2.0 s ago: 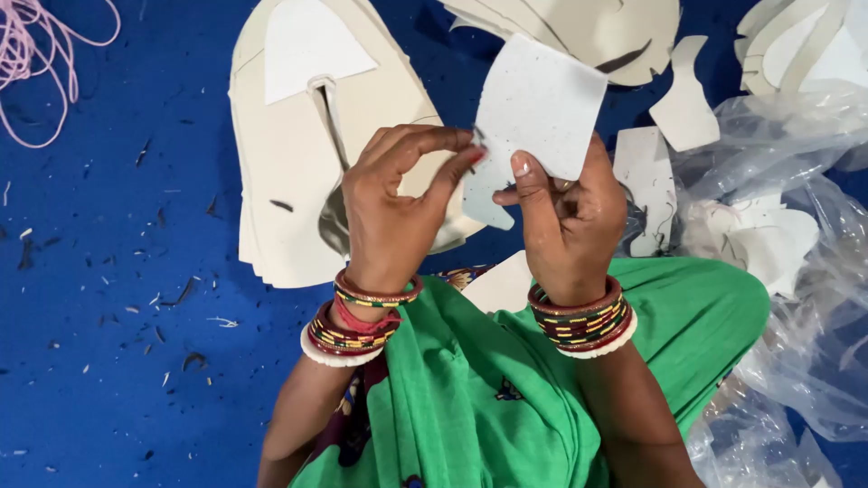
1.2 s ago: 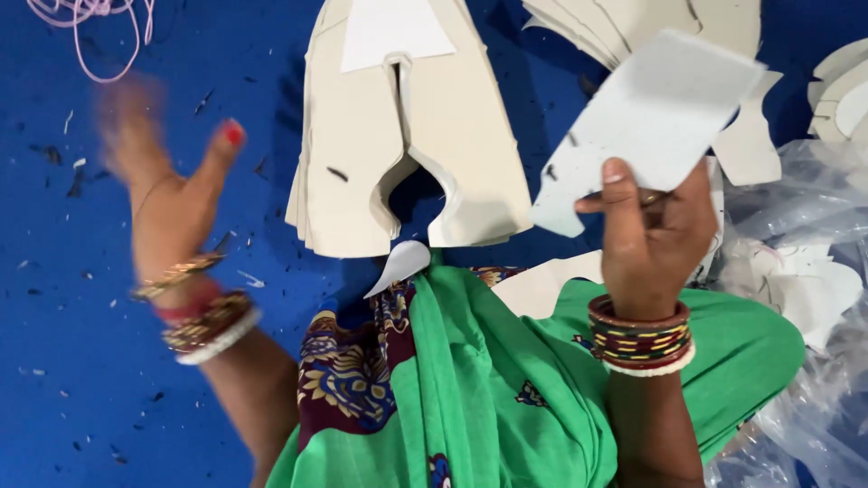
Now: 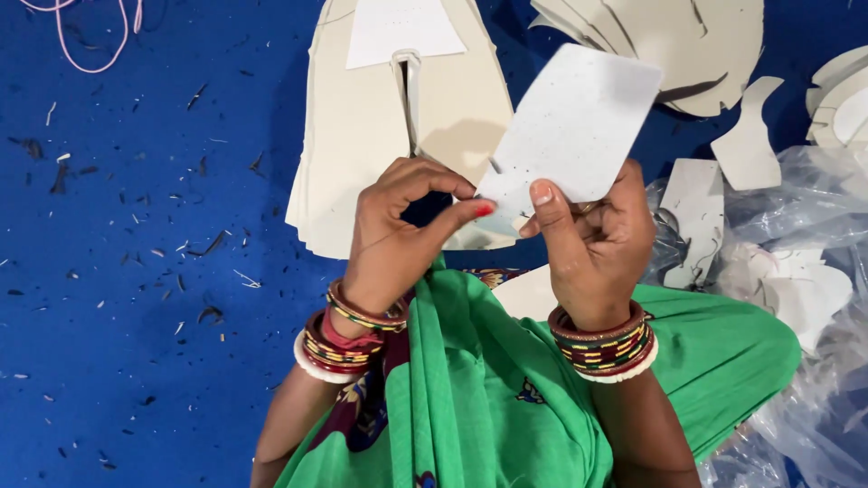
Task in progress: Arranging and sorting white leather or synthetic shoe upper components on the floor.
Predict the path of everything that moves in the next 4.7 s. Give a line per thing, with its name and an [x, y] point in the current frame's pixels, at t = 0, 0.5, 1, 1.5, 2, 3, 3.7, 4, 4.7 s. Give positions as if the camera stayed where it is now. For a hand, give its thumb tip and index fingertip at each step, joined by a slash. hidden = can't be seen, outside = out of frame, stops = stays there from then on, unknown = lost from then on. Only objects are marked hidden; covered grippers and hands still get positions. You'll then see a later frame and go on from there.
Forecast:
white shoe side panel: [567, 136] [543, 148] [492, 178] [487, 134] [477, 145] [466, 149] [459, 140] [460, 139] [456, 132]
left hand: [486, 214]/[465, 198] [477, 190]/[467, 150] [464, 235]/[430, 127] [365, 111]/[347, 34] [374, 84]/[406, 47] [422, 118]/[420, 63] [428, 125]/[422, 61] [423, 122]/[418, 70] [413, 115]/[438, 58]
right hand: [542, 188]/[571, 161] [528, 195]/[553, 172] [503, 180]/[526, 136] [509, 137]/[509, 115] [497, 136]/[496, 118] [482, 141]/[488, 119] [488, 201]/[485, 181] [487, 202]/[485, 181] [419, 157]/[450, 77]

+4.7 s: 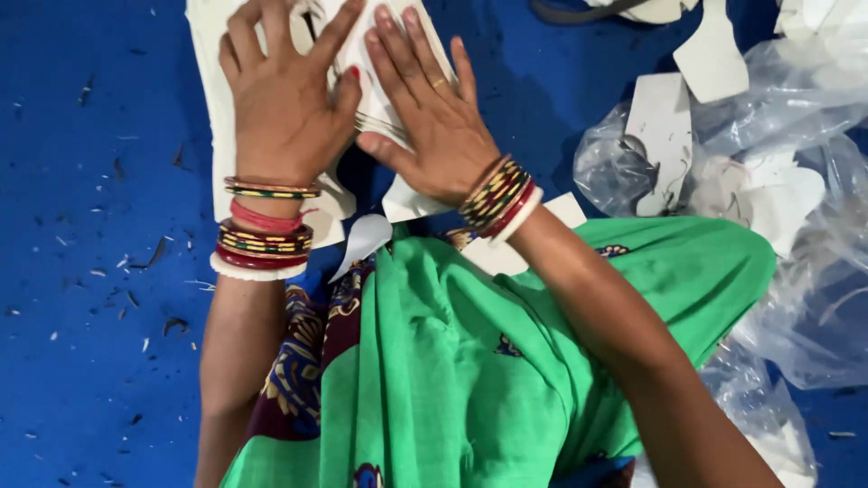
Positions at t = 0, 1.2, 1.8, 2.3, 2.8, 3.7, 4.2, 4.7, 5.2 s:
white shoe side panel: [662, 136] [662, 136] [662, 136] [662, 136] [662, 136] [662, 136] [662, 136] [704, 63] [620, 124]
left hand: [341, 79]/[352, 3] [74, 106]/[79, 43] [49, 175]/[78, 123] [31, 178]/[39, 124] [219, 106]/[161, 48] [187, 129]/[134, 76] unknown
right hand: [359, 127]/[374, 24] [703, 161]/[680, 150] [313, 108]/outside [819, 28]/outside [820, 54]/[730, 40] outside [711, 161]/[737, 142] [702, 106]/[719, 99] [673, 136]/[696, 128]

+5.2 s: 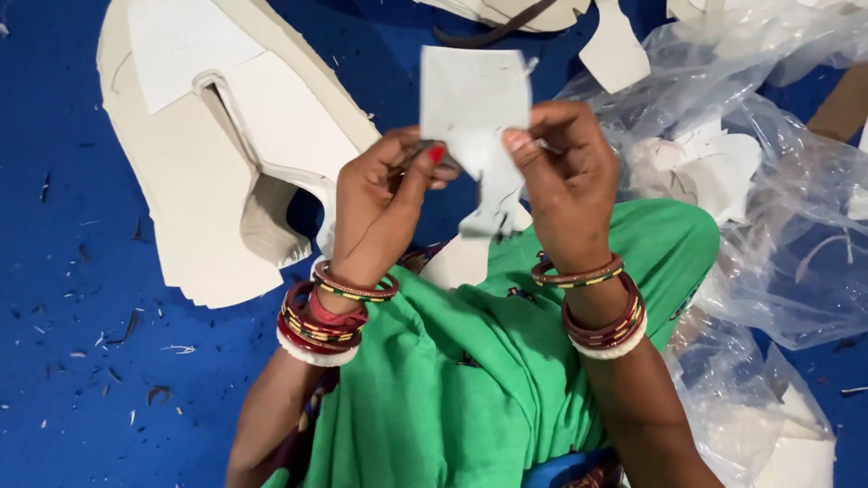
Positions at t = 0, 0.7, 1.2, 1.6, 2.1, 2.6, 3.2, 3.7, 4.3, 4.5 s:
white shoe side panel: [477, 129] [569, 106] [554, 104] [546, 80] [640, 65] [608, 97] [568, 74] [642, 55] [471, 74] [410, 93]
left hand: [431, 153]/[436, 137] [486, 189]/[484, 157] [501, 292]/[513, 279] [485, 184]/[480, 159] [474, 293]/[506, 258] [502, 233]/[512, 230] [480, 182]/[471, 159] [441, 353]/[469, 263] [431, 207]/[414, 125] [399, 198]/[393, 141]
right hand: [524, 129]/[543, 117] [549, 114]/[526, 105] [565, 100]/[563, 85] [534, 129]/[535, 121] [613, 89]/[622, 78] [568, 111]/[583, 86] [532, 113]/[543, 85] [604, 86]/[620, 59] [462, 159]/[439, 122] [448, 173]/[428, 109]

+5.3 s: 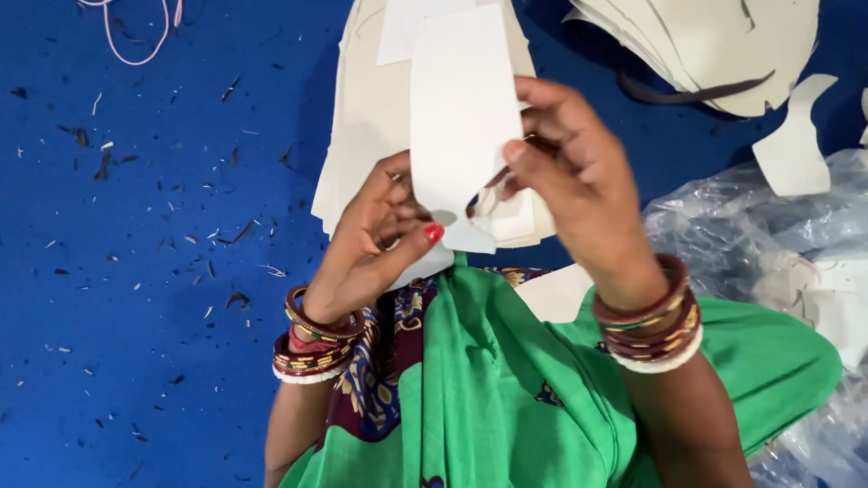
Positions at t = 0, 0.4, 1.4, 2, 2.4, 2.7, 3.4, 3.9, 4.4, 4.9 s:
white shoe side panel: [461, 122] [353, 156] [395, 166] [388, 168] [381, 157] [380, 155] [379, 152] [398, 158] stops
left hand: [432, 224]/[429, 153] [329, 165]/[283, 103] [385, 174]/[367, 111] [380, 171]/[364, 111] [370, 168]/[342, 101] [375, 251]/[358, 172] [370, 275]/[344, 264] [431, 171]/[393, 99] [440, 176]/[388, 94] [434, 167]/[384, 90]
right hand: [515, 150]/[506, 87] [566, 77]/[546, 30] [454, 112]/[435, 56] [448, 128]/[418, 60] [407, 132]/[397, 76] [420, 129]/[412, 88] [414, 126]/[410, 85] [417, 120]/[408, 55] outside outside

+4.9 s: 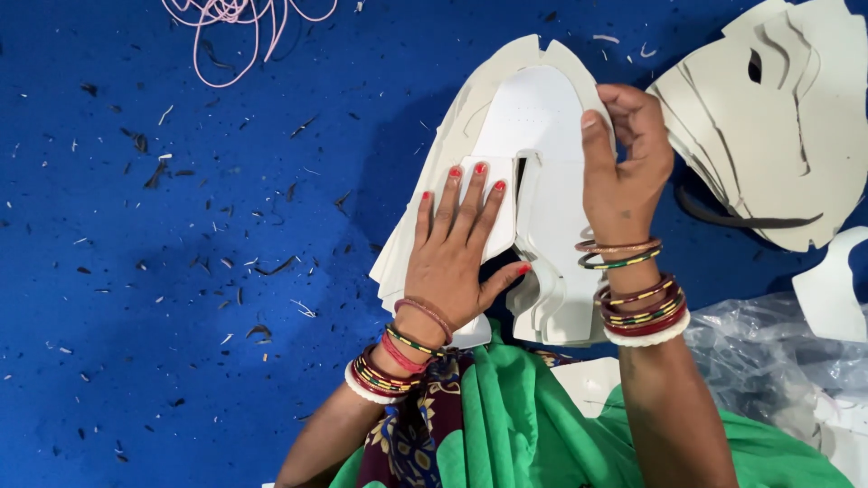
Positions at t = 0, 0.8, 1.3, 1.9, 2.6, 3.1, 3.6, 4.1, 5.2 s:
cream U-shaped shoe upper: [793, 129] [793, 129] [793, 129] [790, 157] outside outside [781, 275] [833, 344] [743, 325]
left hand: [527, 264]/[497, 183] [505, 259]/[511, 184] [469, 227]/[469, 160] [282, 205]/[279, 180] [353, 213]/[350, 177] [519, 301]/[530, 241] [487, 216]/[446, 158] [519, 205]/[486, 146] [498, 172]/[496, 134]
right hand: [586, 115]/[601, 92] [584, 217]/[615, 138] [781, 248]/[741, 222] [754, 234]/[806, 209] outside outside outside outside outside

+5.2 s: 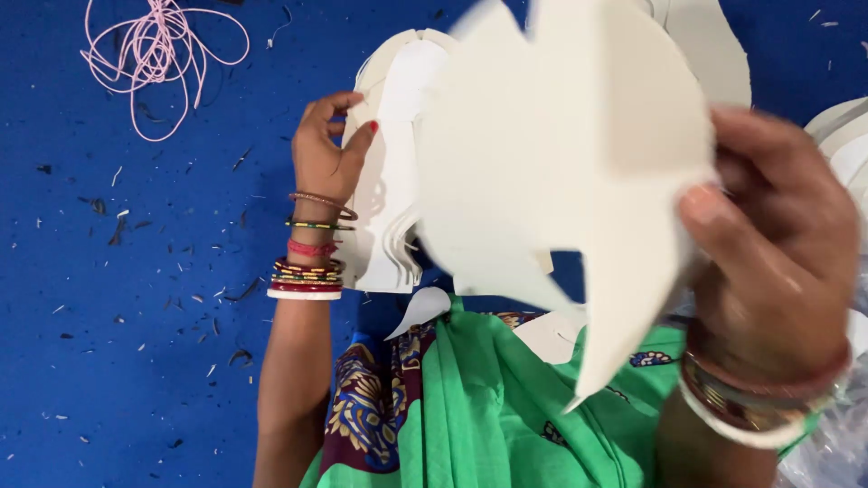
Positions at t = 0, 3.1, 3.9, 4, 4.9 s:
cream U-shaped shoe upper: [563, 183] [389, 155] stops
white rounded toe piece: hidden outside [726, 350] [727, 360] [575, 298]
left hand: [365, 131]/[350, 98] [364, 215]/[363, 191] [674, 344]/[689, 336] [673, 347]/[692, 336] [550, 314]/[573, 250]
right hand: [684, 187]/[701, 121] outside [684, 386]/[722, 365] [687, 388]/[739, 355] [594, 300]/[603, 272]

